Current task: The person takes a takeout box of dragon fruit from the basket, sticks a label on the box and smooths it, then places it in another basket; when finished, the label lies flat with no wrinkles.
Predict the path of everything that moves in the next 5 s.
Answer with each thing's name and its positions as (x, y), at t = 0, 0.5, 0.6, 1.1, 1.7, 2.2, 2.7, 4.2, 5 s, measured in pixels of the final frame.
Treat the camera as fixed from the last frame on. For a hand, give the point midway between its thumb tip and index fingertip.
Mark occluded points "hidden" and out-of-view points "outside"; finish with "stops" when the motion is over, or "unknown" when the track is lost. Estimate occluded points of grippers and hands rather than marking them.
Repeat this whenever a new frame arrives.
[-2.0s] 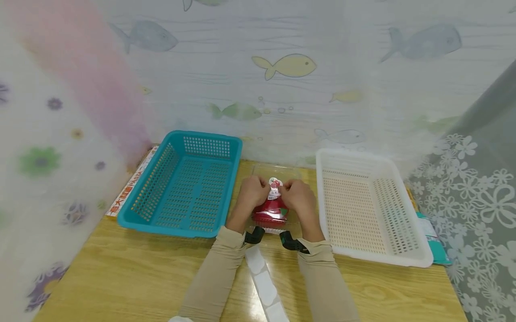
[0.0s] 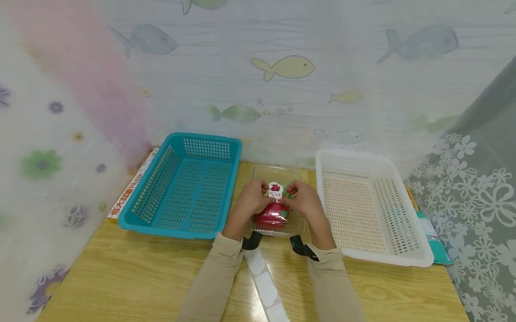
clear plastic takeout box of dragon fruit: (274, 202) (274, 202) (274, 202) (274, 198) (275, 198) (274, 198) (275, 197) (288, 187) (324, 189)
white label sticker with red fruit picture: (275, 191) (275, 191) (275, 192) (275, 192) (275, 191) (275, 191) (275, 190) (290, 179) (327, 179)
left hand: (270, 195) (268, 192) (267, 193) (266, 204) (263, 209) (264, 208) (266, 209) (279, 200) (315, 202)
right hand: (281, 197) (282, 196) (284, 195) (284, 205) (283, 210) (282, 211) (285, 210) (300, 201) (338, 203)

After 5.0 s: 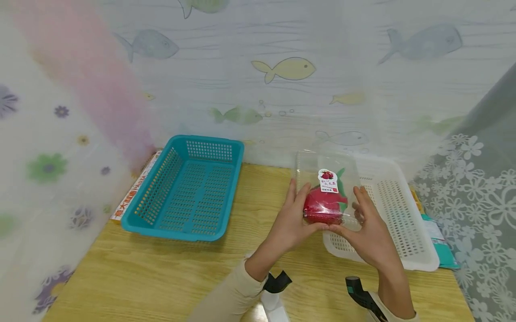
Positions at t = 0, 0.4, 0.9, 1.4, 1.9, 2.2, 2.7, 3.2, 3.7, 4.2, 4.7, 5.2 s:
clear plastic takeout box of dragon fruit: (326, 191) (338, 194) (349, 194) (357, 192) (362, 192) (365, 189) (368, 190) (368, 190) stops
white label sticker with red fruit picture: (328, 181) (340, 185) (353, 185) (361, 183) (366, 183) (368, 181) (370, 181) (371, 181) stops
left hand: (316, 204) (328, 207) (340, 208) (348, 207) (355, 206) (358, 205) (360, 204) (362, 204) stops
right hand: (339, 205) (352, 209) (364, 210) (372, 209) (376, 208) (379, 205) (379, 205) (380, 205) (381, 207) stops

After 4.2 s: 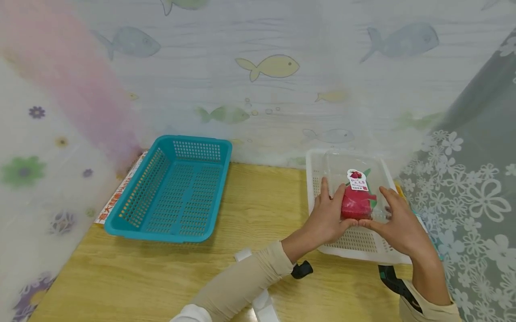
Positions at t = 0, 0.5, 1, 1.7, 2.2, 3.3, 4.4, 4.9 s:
clear plastic takeout box of dragon fruit: (355, 189) (355, 189) (355, 190) (356, 192) (352, 192) (350, 196) (350, 199) (349, 200)
white label sticker with red fruit picture: (357, 180) (358, 181) (358, 181) (357, 183) (355, 184) (353, 189) stops
left hand: (348, 204) (349, 203) (349, 203) (348, 204) (346, 205) (345, 209) (343, 210) (340, 211)
right hand: (366, 204) (366, 204) (366, 205) (366, 206) (363, 207) (361, 210) (358, 210) (357, 211)

